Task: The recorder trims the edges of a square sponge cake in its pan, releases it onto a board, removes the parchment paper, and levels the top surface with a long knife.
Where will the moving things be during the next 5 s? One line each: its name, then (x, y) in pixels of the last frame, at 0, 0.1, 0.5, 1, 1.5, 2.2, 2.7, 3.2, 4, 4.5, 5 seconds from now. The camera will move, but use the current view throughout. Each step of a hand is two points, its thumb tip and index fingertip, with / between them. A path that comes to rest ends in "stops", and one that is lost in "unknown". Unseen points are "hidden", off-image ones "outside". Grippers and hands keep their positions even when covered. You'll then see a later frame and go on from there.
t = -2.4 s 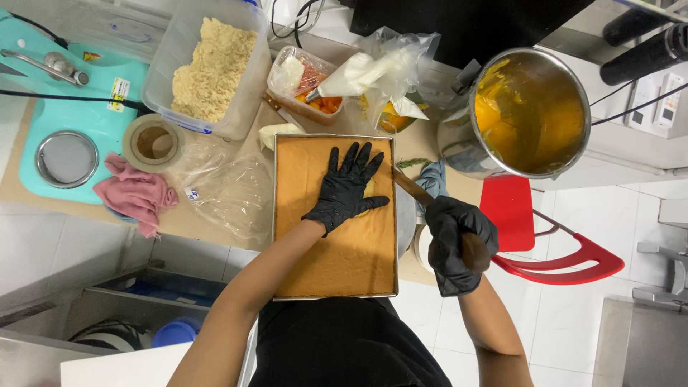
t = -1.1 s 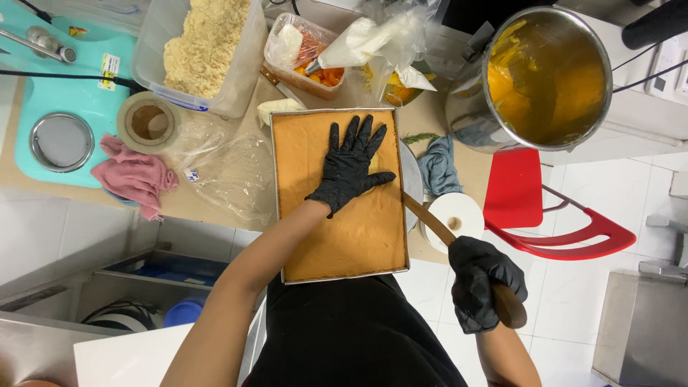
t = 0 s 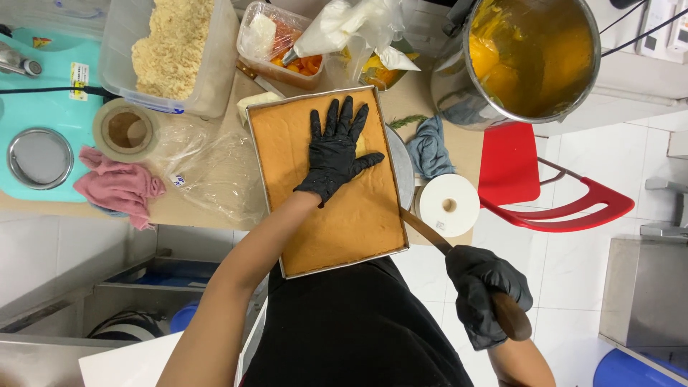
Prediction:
long knife with wooden handle: (451, 254) (458, 267) (462, 274) (463, 271) (460, 254) (539, 288) (589, 287) (536, 249) (463, 198) (454, 191) (427, 187)
metal cake pan with round hole: (328, 183) (326, 182) (328, 180) (327, 180) (327, 179) (326, 177) (321, 162) (316, 193) (308, 200) stops
square sponge cake: (328, 183) (326, 182) (328, 180) (327, 180) (327, 179) (326, 177) (321, 162) (316, 193) (308, 200) stops
round metal cake turntable: (401, 169) (401, 169) (401, 169) (401, 169) (401, 169) (401, 169) (393, 129) (345, 123) (394, 160) stops
left hand: (380, 159)/(363, 106) (379, 157)/(361, 105) (380, 157)/(362, 105) (381, 158)/(364, 105) (380, 156)/(361, 104) (379, 152)/(359, 100) (352, 116)/(305, 78) (380, 141)/(368, 137) (363, 134)/(354, 135) stops
right hand: (469, 273)/(466, 281) (473, 294)/(469, 293) (477, 300)/(476, 304) (475, 279)/(469, 275) (476, 253)/(468, 248) (549, 309)/(530, 308) (686, 369)/(648, 363) (683, 330)/(637, 297) (509, 222)/(495, 233) (500, 220)/(481, 235) (442, 219)/(439, 218)

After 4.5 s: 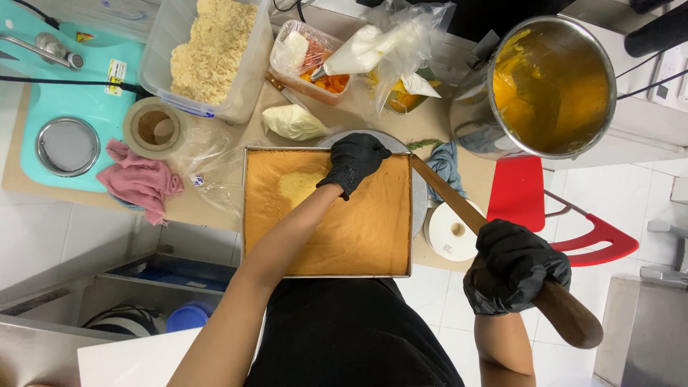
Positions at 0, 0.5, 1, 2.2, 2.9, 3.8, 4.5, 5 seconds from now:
long knife with wooden handle: (482, 224) (457, 217) (453, 196) (471, 252) (476, 261) (487, 294) (481, 278) (542, 319)
left hand: (388, 153)/(378, 154) (387, 149)/(379, 149) (389, 147)/(379, 149) (392, 146)/(378, 148) (391, 145)/(378, 147) (391, 145)/(378, 147) (392, 143)/(379, 147) (388, 137)/(376, 142)
right hand: (528, 257)/(505, 269) (472, 251)/(465, 248) (473, 208)/(463, 220) (485, 287)/(484, 292) (499, 283)/(487, 291) (513, 315)/(501, 309) (489, 280)/(483, 281) (667, 351)/(650, 357)

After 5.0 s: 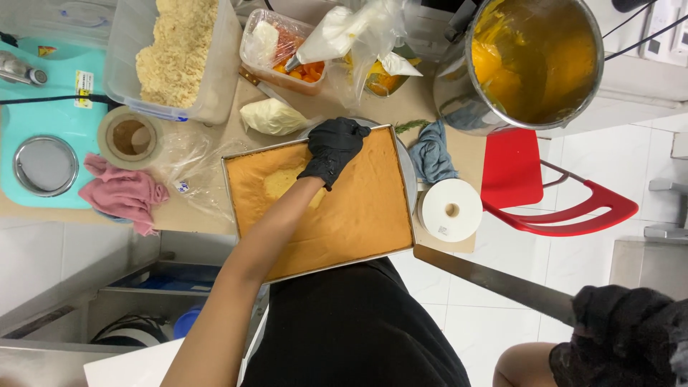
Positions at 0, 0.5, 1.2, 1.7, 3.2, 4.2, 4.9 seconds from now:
long knife with wooden handle: (532, 296) (523, 266) (507, 212) (464, 174) (420, 185) (423, 269) (456, 309)
metal cake pan with round hole: (319, 203) (333, 172) (341, 188) (340, 190) (339, 184) stops
square sponge cake: (319, 203) (333, 172) (341, 188) (340, 190) (339, 184) stops
round metal cake turntable: (407, 172) (394, 216) (408, 184) stops
left hand: (365, 127)/(355, 132) (316, 88)/(310, 100) (397, 111)/(389, 105) (385, 103)/(369, 105) (388, 102)/(371, 102) (388, 102)/(372, 100) (388, 96)/(370, 98)

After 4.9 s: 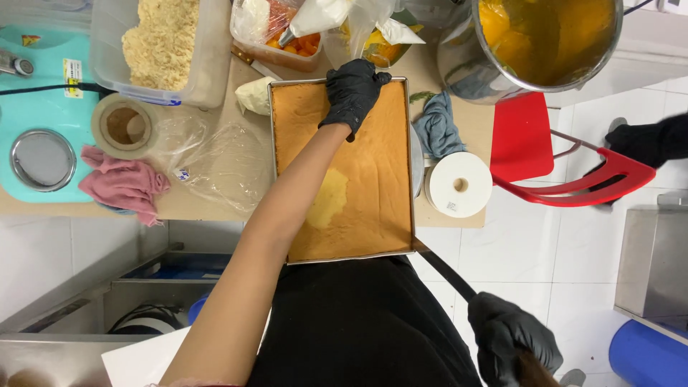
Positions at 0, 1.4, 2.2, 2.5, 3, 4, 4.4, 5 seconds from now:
long knife with wooden handle: (471, 297) (552, 258) (416, 212) (389, 213) (417, 200) (473, 257) (486, 288) (530, 280)
metal cake pan with round hole: (343, 172) (318, 162) (329, 189) (327, 188) (330, 190) stops
square sponge cake: (343, 172) (318, 162) (329, 189) (327, 188) (330, 190) stops
round metal cake turntable: (416, 161) (404, 204) (345, 107) stops
left hand: (389, 76)/(370, 79) (400, 137)/(388, 126) (390, 128)/(370, 126) (396, 127)/(375, 132) (397, 127)/(376, 130) (395, 122)/(373, 129) (396, 121)/(373, 129) (399, 117)/(375, 125)
right hand: (494, 318)/(489, 324) (622, 244)/(642, 231) (470, 217)/(463, 225) (420, 238)/(424, 245) (438, 236)/(441, 236) (449, 288)/(457, 294) (450, 321)/(467, 329) (505, 244)/(501, 258)

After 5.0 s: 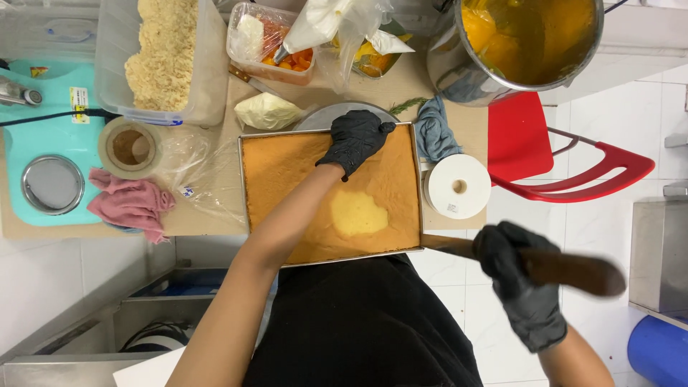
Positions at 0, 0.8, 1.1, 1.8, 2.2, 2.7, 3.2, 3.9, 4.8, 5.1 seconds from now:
long knife with wooden handle: (489, 255) (452, 179) (369, 103) stops
metal cake pan with round hole: (331, 195) (327, 195) (327, 196) (375, 170) (346, 178) (349, 185) (349, 182) (351, 179) stops
flat metal pan base plate: hidden hidden hidden (358, 142) (349, 174) (351, 187) (351, 183) (352, 180) (352, 169) (353, 169)
left hand: (391, 124)/(369, 133) (245, 189)/(252, 186) (249, 198)/(256, 180) (273, 215)/(277, 165) (266, 209)/(286, 190) (334, 208)/(347, 183) (357, 212)/(370, 175) (363, 219)/(380, 169) (369, 211)/(387, 163) (365, 209)/(387, 163)
right hand: (496, 239)/(494, 254) (489, 189)/(469, 183) (433, 188)/(423, 183) (510, 153)/(475, 145) (423, 194)/(432, 157) (382, 175)/(427, 125) (382, 179)/(419, 124) (385, 205)/(376, 196) (380, 230)/(390, 205) (377, 231)/(382, 208)

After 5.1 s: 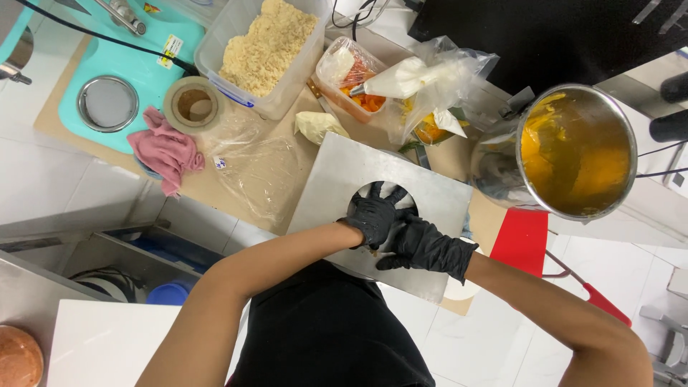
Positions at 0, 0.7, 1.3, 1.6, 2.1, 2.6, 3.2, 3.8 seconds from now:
metal cake pan with round hole: (380, 216) (389, 209) (392, 217) (388, 216) (388, 215) (392, 213) (417, 189) (508, 116)
flat metal pan base plate: (385, 204) (402, 231) (397, 242) (392, 244) (400, 220) (407, 217) (371, 244) (371, 244)
left hand: (376, 243)/(413, 213) (400, 213)/(400, 188) (400, 194)/(411, 194) (401, 196)/(406, 203) (394, 235)/(422, 210) (399, 227)/(423, 206) (398, 169)/(423, 154) (350, 216)/(362, 182)
right hand: (382, 267)/(393, 250) (402, 168)/(391, 183) (415, 175)/(417, 191) (409, 179)/(402, 189) (376, 272)/(380, 241) (367, 282)/(386, 252) (414, 245)/(434, 229) (516, 182)/(507, 183)

